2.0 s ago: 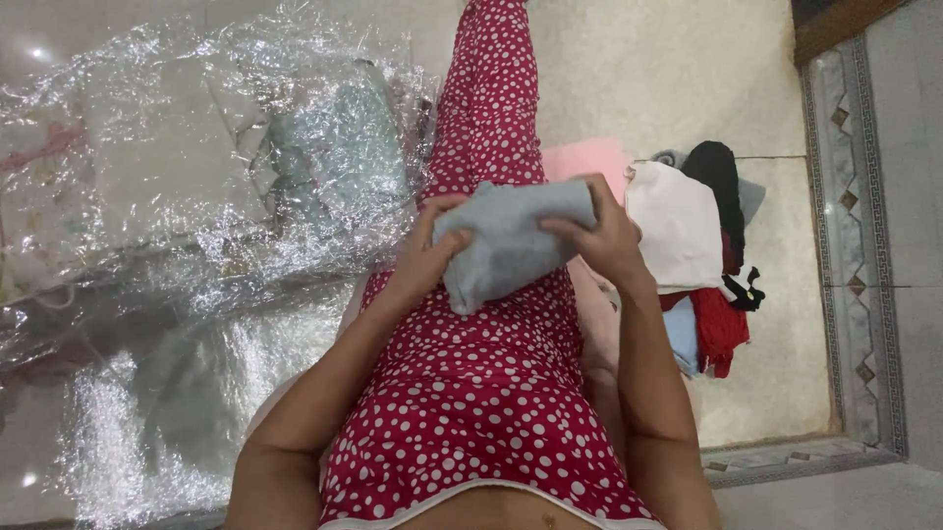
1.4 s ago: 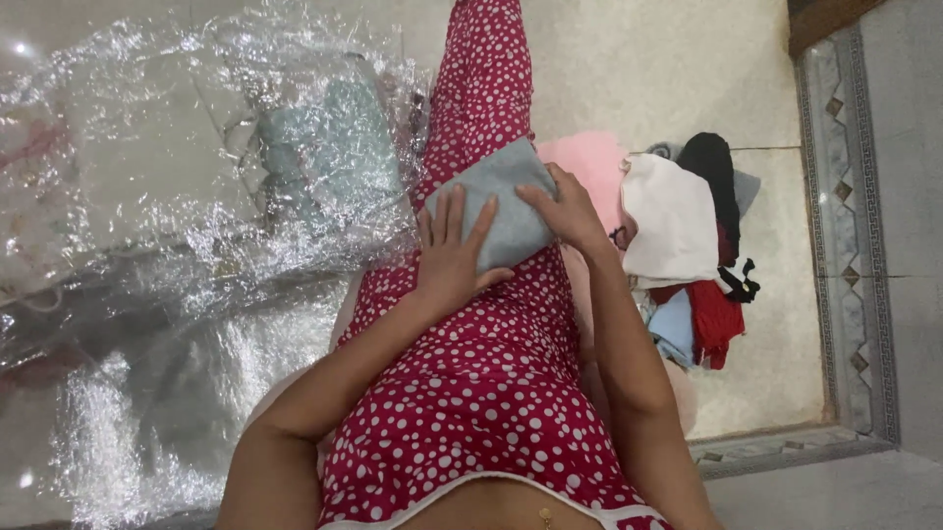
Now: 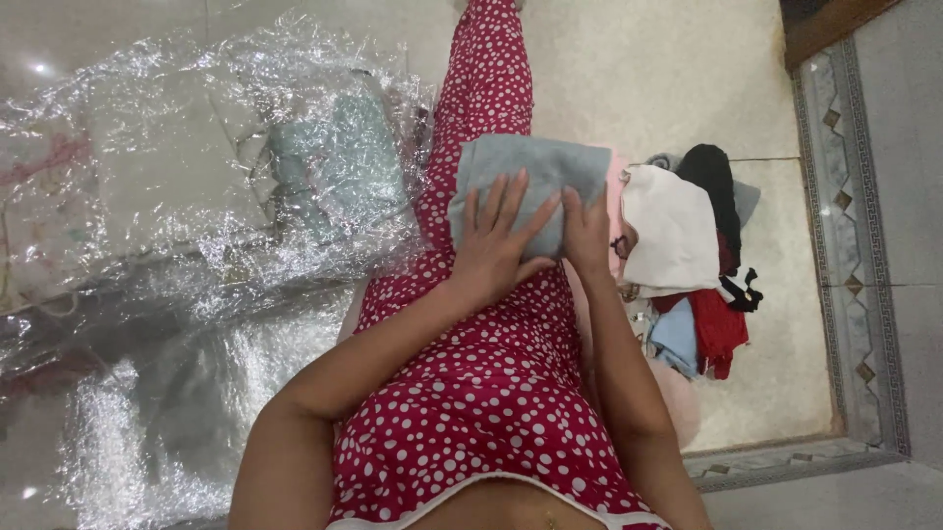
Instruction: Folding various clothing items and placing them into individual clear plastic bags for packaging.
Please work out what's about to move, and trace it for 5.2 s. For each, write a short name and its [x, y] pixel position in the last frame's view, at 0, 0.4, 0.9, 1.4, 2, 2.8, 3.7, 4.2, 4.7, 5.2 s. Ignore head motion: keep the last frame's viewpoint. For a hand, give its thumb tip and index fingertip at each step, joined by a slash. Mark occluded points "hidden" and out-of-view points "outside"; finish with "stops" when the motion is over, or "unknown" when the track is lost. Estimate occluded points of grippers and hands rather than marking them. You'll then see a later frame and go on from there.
gray-blue pants with beige cuffs: [530, 191] [527, 195] [524, 199] [537, 197] [570, 151] [558, 252] [497, 239] [495, 237] [482, 222] [543, 198]
left hand: [549, 259]/[551, 201] [532, 242]/[537, 189] [499, 213]/[451, 173] [508, 206]/[484, 184] [496, 208]/[502, 174] [500, 284]/[514, 199] [485, 303]/[498, 267] [420, 220]/[504, 232] [473, 257]/[474, 251] [497, 235]/[495, 220]
right hand: [569, 191]/[584, 173] [561, 168]/[580, 129] [560, 177]/[596, 162] [563, 190]/[580, 193] [604, 174]/[616, 159] [596, 207]/[602, 181] [600, 283]/[563, 237] [573, 253]/[546, 228] [491, 185]/[498, 151] [571, 173]/[584, 160]

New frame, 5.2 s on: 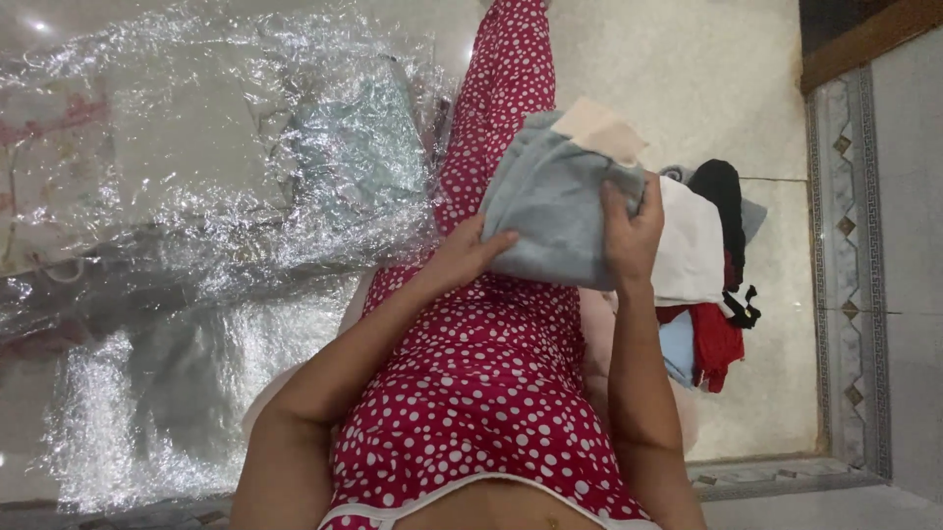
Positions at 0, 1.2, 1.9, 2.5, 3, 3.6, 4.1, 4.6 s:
gray-blue pants with beige cuffs: [564, 203] [532, 211] [517, 225] [516, 227] [515, 229] [529, 233] stops
clear plastic bag: [258, 140] [258, 140] [263, 124] [254, 135] [256, 133] [446, 120] [513, 128] [519, 127]
left hand: [515, 237]/[513, 221] [551, 227]/[533, 167] [282, 148]/[229, 126] [274, 154]/[225, 133] [244, 151]/[238, 154] [429, 119]/[424, 122] [530, 134]/[524, 119] [579, 252]/[585, 189]
right hand: [597, 180]/[611, 169] [552, 143]/[546, 125] [549, 158]/[547, 137] [545, 154]/[544, 136] [550, 154]/[546, 137] [643, 179]/[578, 112] [615, 187]/[611, 155] [626, 183]/[613, 156]

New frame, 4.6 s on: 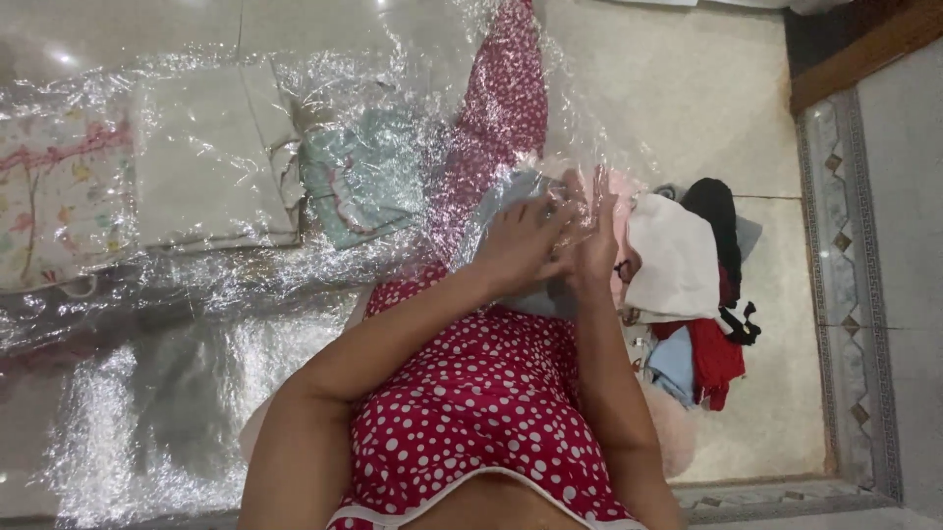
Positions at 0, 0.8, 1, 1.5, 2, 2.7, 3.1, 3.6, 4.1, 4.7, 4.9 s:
clear plastic bag: [508, 147] [509, 139] [507, 141] [506, 139] [527, 155] [572, 214] [574, 167] [555, 169] [562, 158] [559, 154] [553, 159]
left hand: [571, 266]/[576, 205] [556, 223]/[565, 199] [569, 233]/[565, 186] [566, 225]/[560, 208] [567, 236]/[564, 217] [433, 104]/[446, 108] [449, 134]/[441, 81] [536, 276]/[562, 233] [555, 234]/[563, 188] [538, 196]/[543, 191] [524, 157]/[530, 146]
right hand: [615, 199]/[601, 173] [559, 207]/[570, 167] [593, 191]/[576, 164] [617, 186]/[556, 192] [618, 178]/[581, 157] [677, 233]/[689, 208] [711, 220]/[698, 178] [581, 199]/[579, 164] [596, 205]/[602, 176] [562, 224]/[599, 174] [578, 217]/[581, 197]

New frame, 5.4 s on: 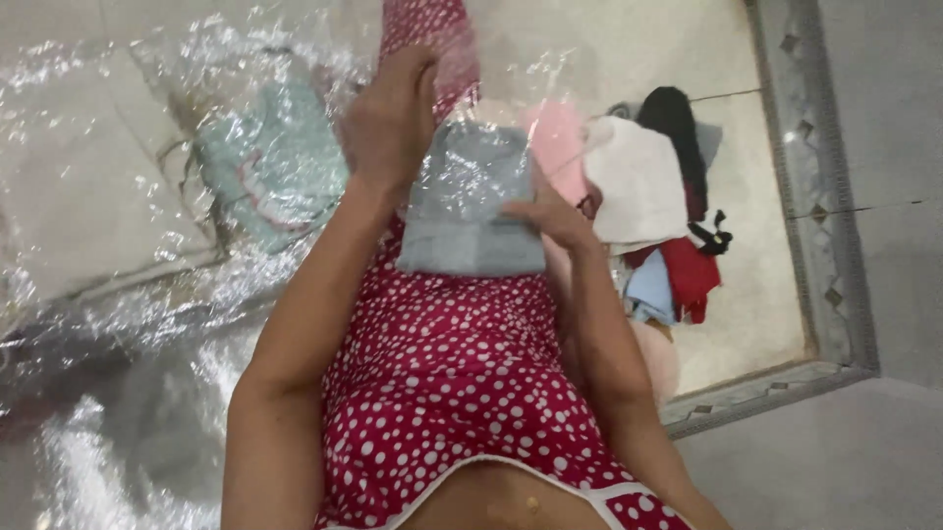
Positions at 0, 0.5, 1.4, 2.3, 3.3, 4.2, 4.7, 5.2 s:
gray-blue pants with beige cuffs: [471, 199] [498, 215] [542, 219] [522, 162] [452, 73] [459, 77] [469, 65] [460, 45]
clear plastic bag: [479, 103] [494, 76] [489, 125] [478, 113] [467, 154] [477, 154] [477, 141] [491, 61]
left hand: [426, 69]/[427, 51] [410, 50]/[413, 38] [512, 133]/[513, 123] [512, 193]/[518, 184] [479, 198]/[434, 165] [397, 162]/[407, 167] [374, 118]/[380, 113] [323, 54]/[333, 53]
right hand: [510, 202]/[527, 135] [541, 218]/[529, 206] [583, 202]/[572, 188] [554, 179]/[558, 168] [488, 75]/[480, 76] [576, 107]/[578, 103] [583, 70]/[579, 75] [618, 111]/[617, 111]

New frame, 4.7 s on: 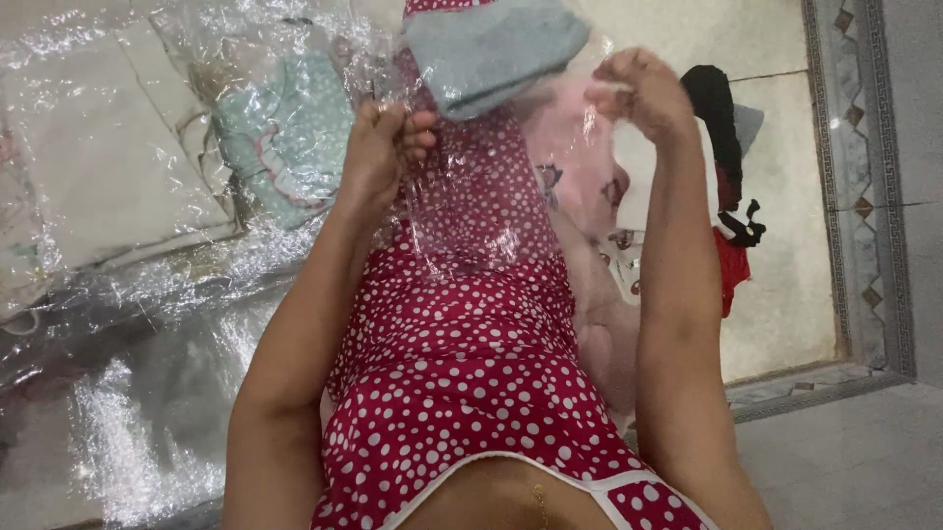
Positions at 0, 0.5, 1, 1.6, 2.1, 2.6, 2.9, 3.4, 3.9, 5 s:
gray-blue pants with beige cuffs: [494, 53] [503, 27] [483, 162] [463, 163] [458, 148] [487, 154] [487, 150] [518, 150] [518, 116] [204, 109]
clear plastic bag: [498, 132] [527, 47] [481, 151] [463, 156] [458, 141] [484, 136] [483, 136] [514, 135] [516, 106] [211, 118]
left hand: [394, 106]/[400, 100] [344, 37]/[355, 36] [412, 86]/[351, 34] [521, 190]/[496, 129] [522, 179]/[502, 128] [528, 186]/[493, 130] [521, 192]/[491, 138] [544, 203]/[508, 147] [556, 232]/[530, 162] [343, 153]/[305, 91]
right hand: [614, 61]/[609, 66] [650, 107]/[649, 107] [482, 283]/[476, 281] [534, 156]/[531, 165] [517, 146]/[519, 104] [450, 105]/[441, 60] [467, 101]/[470, 57] [520, 159]/[546, 145] [524, 183]/[538, 156] [449, 111]/[456, 71]

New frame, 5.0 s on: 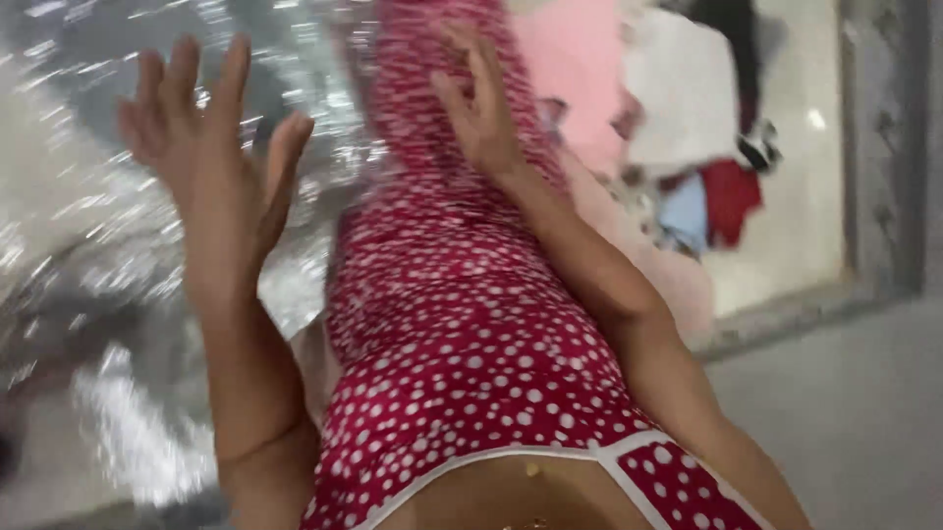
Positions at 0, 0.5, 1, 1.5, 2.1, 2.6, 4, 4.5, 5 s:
white garment with bow print: [681, 91] [700, 105] [708, 88] [708, 70] [472, 145] [472, 138] [471, 142] [475, 141] [470, 146]
left hand: [327, 144]/[273, 74] [521, 163]/[536, 155] [517, 172]/[533, 163] [546, 167]/[559, 151] [340, 113]/[423, 85] [378, 96]/[414, 91] [462, 248]/[484, 218] [458, 220]/[469, 212] [421, 237]/[442, 226]
right hand: [444, 78]/[448, 29] [628, 108]/[700, 71] [687, 120]/[706, 95] [752, 57]/[741, 24] [581, 134]/[586, 102] [567, 132]/[569, 107] [555, 197]/[545, 176] [561, 169]/[560, 151] [570, 208]/[576, 194]

